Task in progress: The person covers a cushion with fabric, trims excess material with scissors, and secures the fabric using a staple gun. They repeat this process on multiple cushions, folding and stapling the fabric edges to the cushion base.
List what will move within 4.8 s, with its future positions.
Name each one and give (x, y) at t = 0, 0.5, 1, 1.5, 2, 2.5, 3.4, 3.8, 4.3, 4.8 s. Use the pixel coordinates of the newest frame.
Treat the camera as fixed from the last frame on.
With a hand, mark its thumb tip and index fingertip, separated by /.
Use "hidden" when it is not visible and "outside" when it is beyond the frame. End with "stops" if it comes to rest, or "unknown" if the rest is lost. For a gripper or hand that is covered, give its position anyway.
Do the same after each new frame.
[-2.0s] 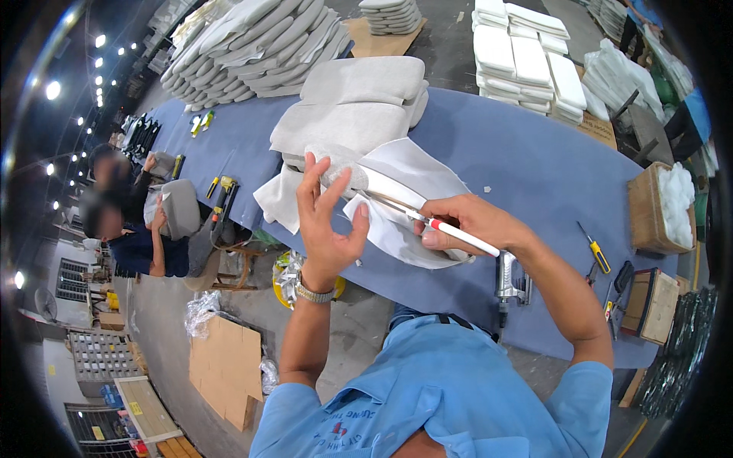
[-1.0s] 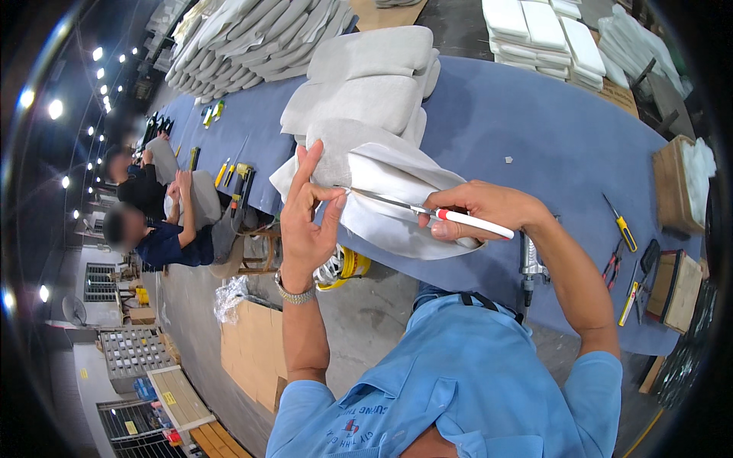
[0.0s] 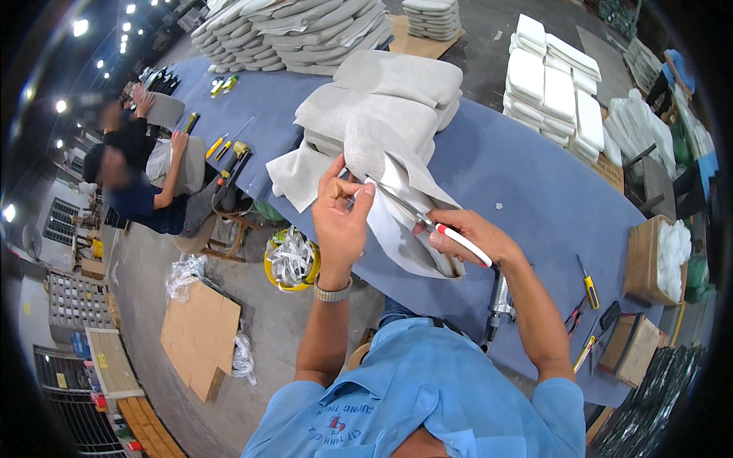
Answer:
cushion with grey fabric cover: (399, 200) (406, 198) (416, 197) (409, 201) (404, 200) (399, 201) (393, 203) (392, 202) (402, 201) (431, 193)
red and white scissors: (436, 227) (437, 228) (446, 228) (436, 231) (434, 235) (430, 230) (424, 228) (424, 227) (509, 240) (530, 268)
left hand: (369, 185)/(366, 189) (383, 191)/(378, 197) (396, 191)/(391, 196) (382, 195)/(374, 200) (374, 194)/(369, 199) (386, 203)/(381, 207) (379, 212)/(371, 219) (374, 207)/(368, 209) (372, 189)/(363, 193) (419, 192)/(411, 193)
right hand: (425, 239)/(421, 234) (422, 244)/(425, 229) (428, 245)/(439, 231) (421, 244)/(431, 234) (422, 246)/(428, 238) (422, 243)/(424, 234) (411, 248)/(418, 235) (416, 241)/(415, 230) (489, 243)/(500, 223) (517, 237)/(519, 224)

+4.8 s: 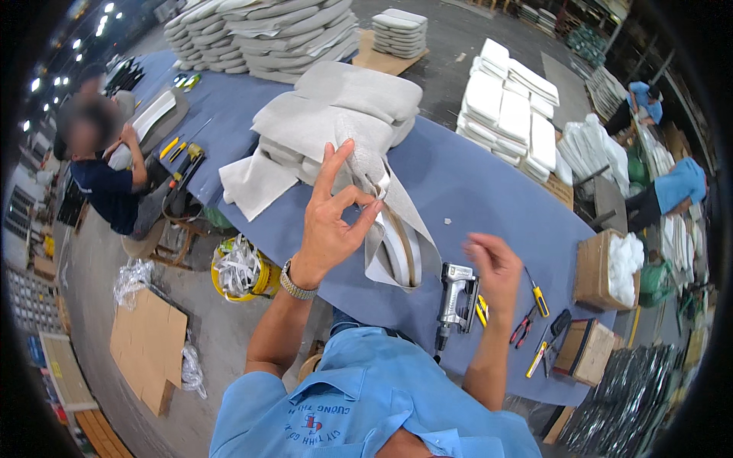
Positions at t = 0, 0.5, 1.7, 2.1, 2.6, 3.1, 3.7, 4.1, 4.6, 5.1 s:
cushion with grey fabric cover: (387, 206) (396, 209) (309, 239) (324, 245) (330, 249) (364, 204) (376, 220) (345, 217) (348, 201) (346, 203)
red and white scissors: (482, 280) (496, 300) stops
left hand: (375, 204)/(367, 205) (398, 223)/(400, 190) (261, 222)/(268, 223) (244, 224)/(251, 228) (246, 234)/(244, 245) (297, 256)/(303, 254) (355, 180)/(353, 172) (344, 162)/(375, 140) (339, 153)/(366, 138) (330, 165)/(355, 146)
right hand: (469, 250)/(470, 238) (421, 192)/(415, 206) (442, 221)/(451, 212) (419, 254)/(419, 251) (396, 263)/(396, 261) (421, 161)/(419, 177) (443, 204)/(436, 186) (383, 199)/(389, 206) (356, 184)/(361, 178) (349, 176)/(357, 175)

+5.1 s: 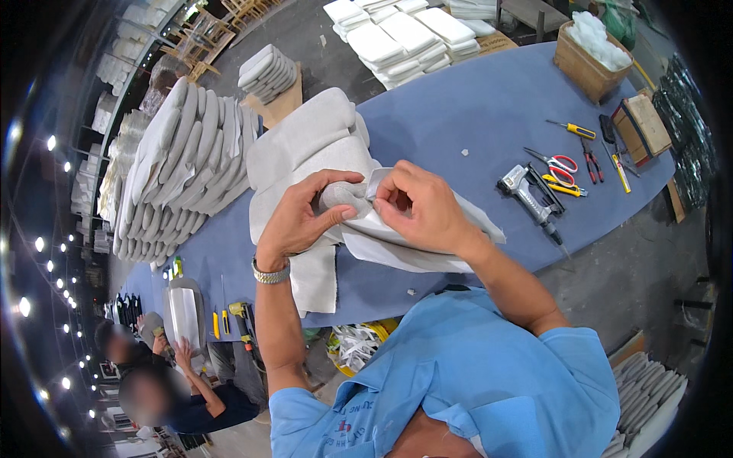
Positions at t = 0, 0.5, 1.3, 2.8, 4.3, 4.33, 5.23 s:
cushion with grey fabric cover: (401, 227) (403, 236) (407, 229) (454, 213) (491, 254) (491, 254) (493, 230)
silver pneumatic staple gun: (528, 195) (528, 195) (528, 195) (528, 195) (528, 195) (528, 195) (543, 206)
left hand: (358, 214)/(356, 180) (370, 230)/(363, 191) (380, 223)/(361, 190) (446, 268)/(429, 228) (507, 205)/(488, 178) stops
right hand: (379, 205)/(384, 198) (379, 214)/(400, 217) (383, 198)/(394, 208) (470, 149)/(477, 168) (510, 198)/(511, 218) (511, 200)/(512, 217) (543, 216)/(539, 197)

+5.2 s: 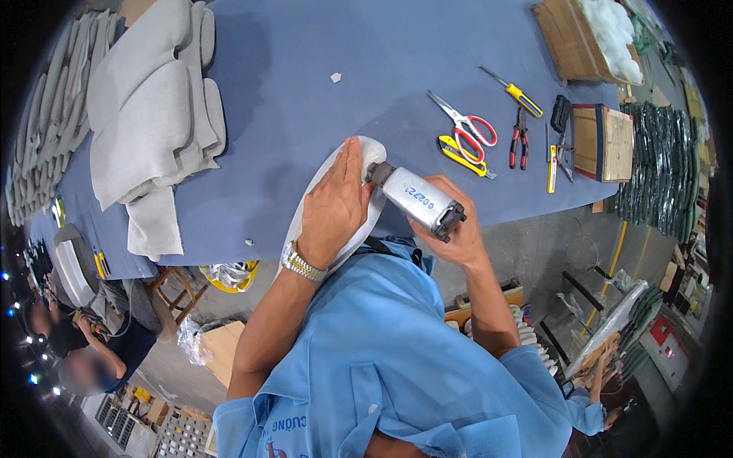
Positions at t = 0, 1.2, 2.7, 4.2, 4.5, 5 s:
cushion with grey fabric cover: (332, 218) (334, 213) (232, 214) (234, 224) (239, 238) (211, 242)
red and white scissors: (466, 127) (466, 127) (466, 127) (336, 257) (343, 266) (282, 263)
silver pneumatic staple gun: (417, 199) (404, 207) (410, 185) (422, 180) stops
left hand: (364, 183)/(353, 137) (354, 187)/(345, 141) (167, 190)/(155, 178) (194, 240)/(121, 133) (173, 252)/(162, 215) (141, 255)/(141, 240)
right hand: (409, 219)/(413, 190) (398, 226)/(403, 201) (392, 201)/(401, 172) (309, 278)/(294, 201) (322, 295)/(301, 222) (275, 301)/(260, 239)

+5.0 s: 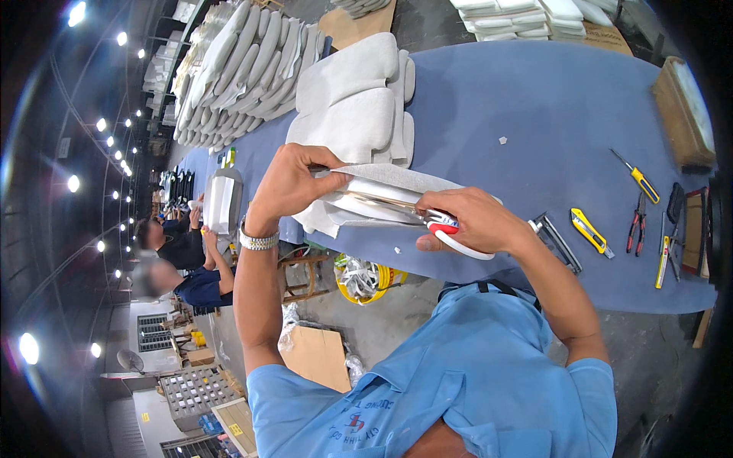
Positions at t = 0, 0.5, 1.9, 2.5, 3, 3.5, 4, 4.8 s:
cushion with grey fabric cover: (392, 197) (392, 197) (399, 191) (399, 191) (399, 189) (399, 188) (400, 200) (393, 215)
left hand: (338, 180)/(341, 174) (343, 179)/(343, 175) (366, 171)/(359, 171) (367, 172)/(360, 173) (368, 169)/(360, 173) (370, 166)/(360, 171) (366, 184)/(360, 181) (355, 194)/(356, 187)
right hand: (416, 251)/(422, 217) (405, 245)/(411, 213) (415, 237)/(428, 207) (411, 245)/(421, 213) (411, 240)/(422, 211) (414, 244)/(425, 208) (415, 251)/(420, 219) (425, 258)/(420, 234)

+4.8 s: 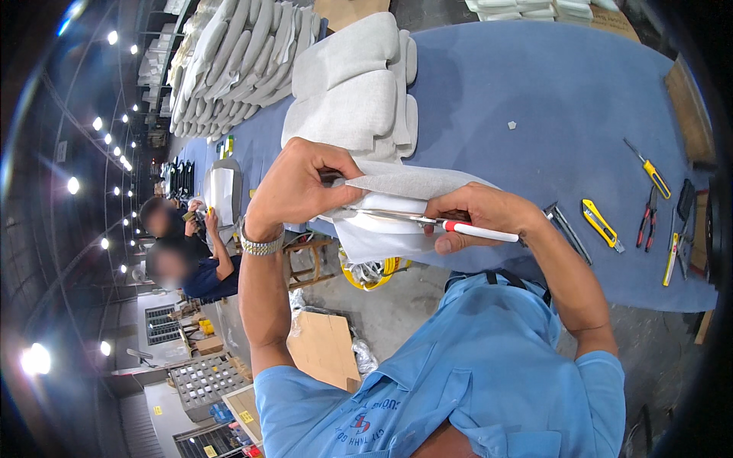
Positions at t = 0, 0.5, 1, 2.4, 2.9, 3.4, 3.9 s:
cushion with grey fabric cover: (399, 212) (415, 172) (420, 158) (333, 233) (403, 192) (473, 143) (452, 125)
red and white scissors: (444, 224) (568, 202) (591, 201) (591, 201) (591, 201) (586, 188) (624, 170)
left hand: (357, 191)/(357, 183) (377, 125)/(369, 126) (421, 68)/(417, 86) (345, 219)/(343, 208) (374, 143)/(360, 125) (465, 34)/(421, 44) (391, 22)/(363, 49)
right hand: (433, 259)/(427, 230) (561, 211)/(571, 185) (426, 125)/(430, 111) (321, 255)/(312, 241) (537, 282)/(544, 276) (573, 187)/(586, 170) (586, 193)/(594, 172)

